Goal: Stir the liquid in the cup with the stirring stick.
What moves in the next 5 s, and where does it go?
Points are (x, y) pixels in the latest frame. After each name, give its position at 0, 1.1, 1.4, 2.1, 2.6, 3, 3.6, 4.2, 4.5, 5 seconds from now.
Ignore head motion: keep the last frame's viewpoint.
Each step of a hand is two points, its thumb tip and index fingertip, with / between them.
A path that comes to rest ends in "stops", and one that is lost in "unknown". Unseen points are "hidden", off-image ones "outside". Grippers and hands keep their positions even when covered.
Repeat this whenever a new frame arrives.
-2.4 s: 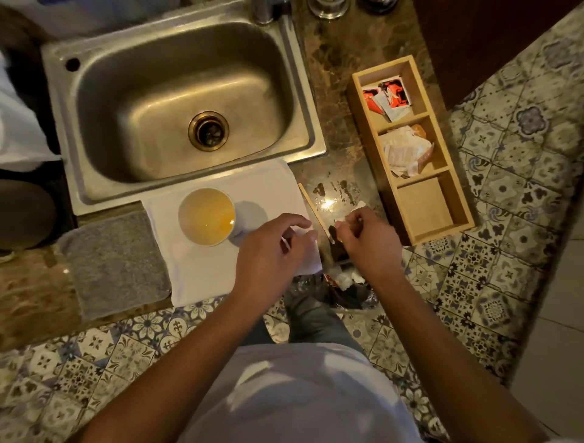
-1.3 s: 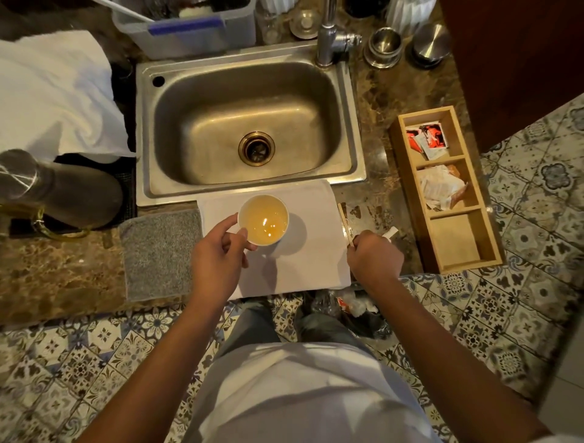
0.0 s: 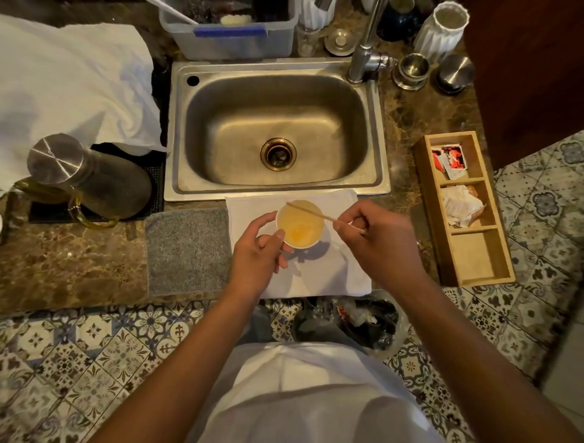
wooden stirring stick: (318, 215) (278, 215) (283, 212) (284, 211) (293, 213) (283, 215) (287, 215) (292, 210) (286, 217) (298, 220)
right hand: (339, 220)/(344, 223) (311, 213)/(310, 211) (321, 210)/(314, 207) (310, 220)/(308, 212) (310, 221)/(315, 219) (300, 230)/(304, 226) (307, 230)/(312, 229) (312, 219)/(317, 220) (306, 227)/(310, 227) (313, 220)/(320, 221)

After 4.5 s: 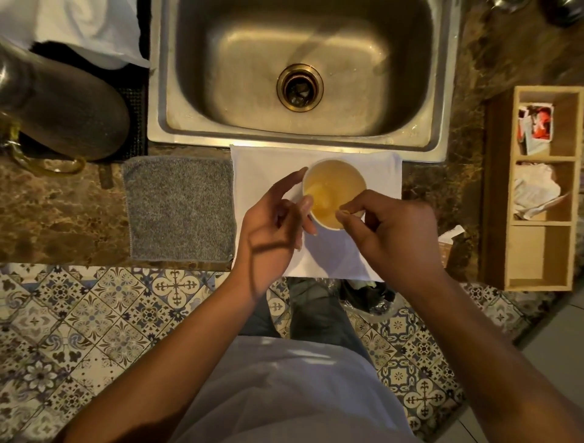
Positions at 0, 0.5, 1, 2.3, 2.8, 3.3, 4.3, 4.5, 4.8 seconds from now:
wooden stirring stick: (330, 211) (344, 204) (330, 188) (343, 209) (343, 200) (342, 190) (318, 201) (343, 195) (335, 207)
right hand: (341, 209)/(345, 207) (353, 200)/(359, 200) (340, 178)/(345, 178) (350, 203)/(359, 201) (355, 197)/(361, 197) (357, 186)/(361, 185) (324, 200)/(335, 202) (353, 190)/(362, 193) (358, 201)/(363, 206)

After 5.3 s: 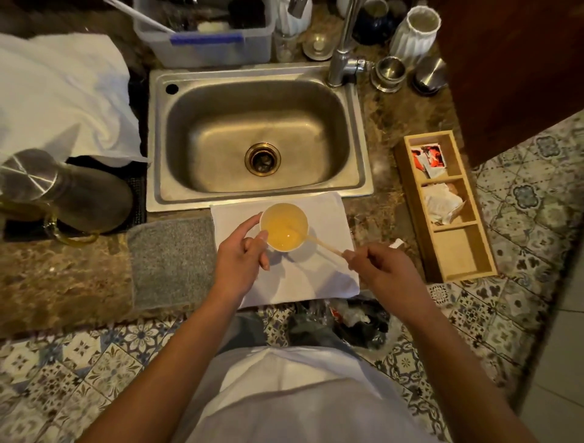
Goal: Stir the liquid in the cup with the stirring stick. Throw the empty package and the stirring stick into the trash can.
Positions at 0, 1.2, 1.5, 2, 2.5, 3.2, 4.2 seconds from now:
wooden stirring stick: (319, 242) (359, 243) (357, 246) (352, 241) stops
orange tea packet: (388, 259) (388, 259) (388, 259) (385, 263) (383, 263) (384, 266) (419, 288)
left hand: (263, 231)/(261, 212) (262, 233)/(259, 217) (262, 232)/(258, 217) (263, 233)/(259, 216) (264, 233)/(259, 216) (286, 260)/(284, 241) (403, 248)/(388, 240)
right hand: (348, 252)/(351, 272) (374, 265)/(370, 277) (369, 266)/(370, 284) (366, 268)/(372, 287) (393, 259)/(404, 258) (389, 264)/(393, 268) (424, 291)/(424, 295)

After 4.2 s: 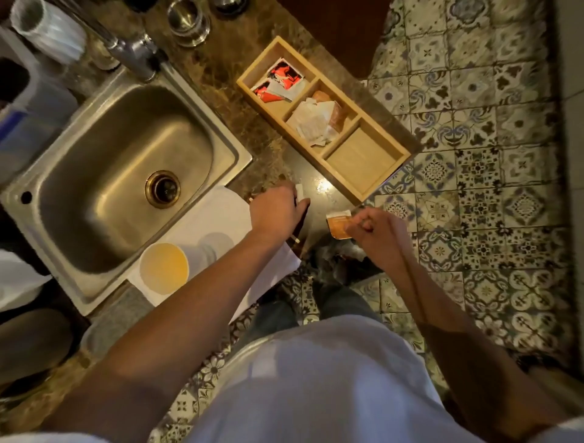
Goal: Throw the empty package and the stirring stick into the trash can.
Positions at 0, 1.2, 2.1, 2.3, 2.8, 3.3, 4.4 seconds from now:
orange tea packet: (339, 225) (358, 240) (384, 327) (407, 334) (413, 309) (387, 276) (384, 252)
small white torn packet strip: (299, 192) (310, 214) (334, 288) (363, 301) (376, 293) (358, 260) hidden
left hand: (307, 194)/(291, 195) (315, 223)/(312, 237) (336, 300)/(333, 305) (364, 312)/(360, 315) (375, 300)/(372, 299) (356, 266)/(354, 268) (353, 260)/(352, 259)
right hand: (349, 222)/(352, 225) (365, 241)/(366, 236) (390, 337)/(388, 338) (415, 342)/(413, 344) (424, 314)/(416, 314) (392, 281)/(387, 283) (384, 267)/(384, 266)

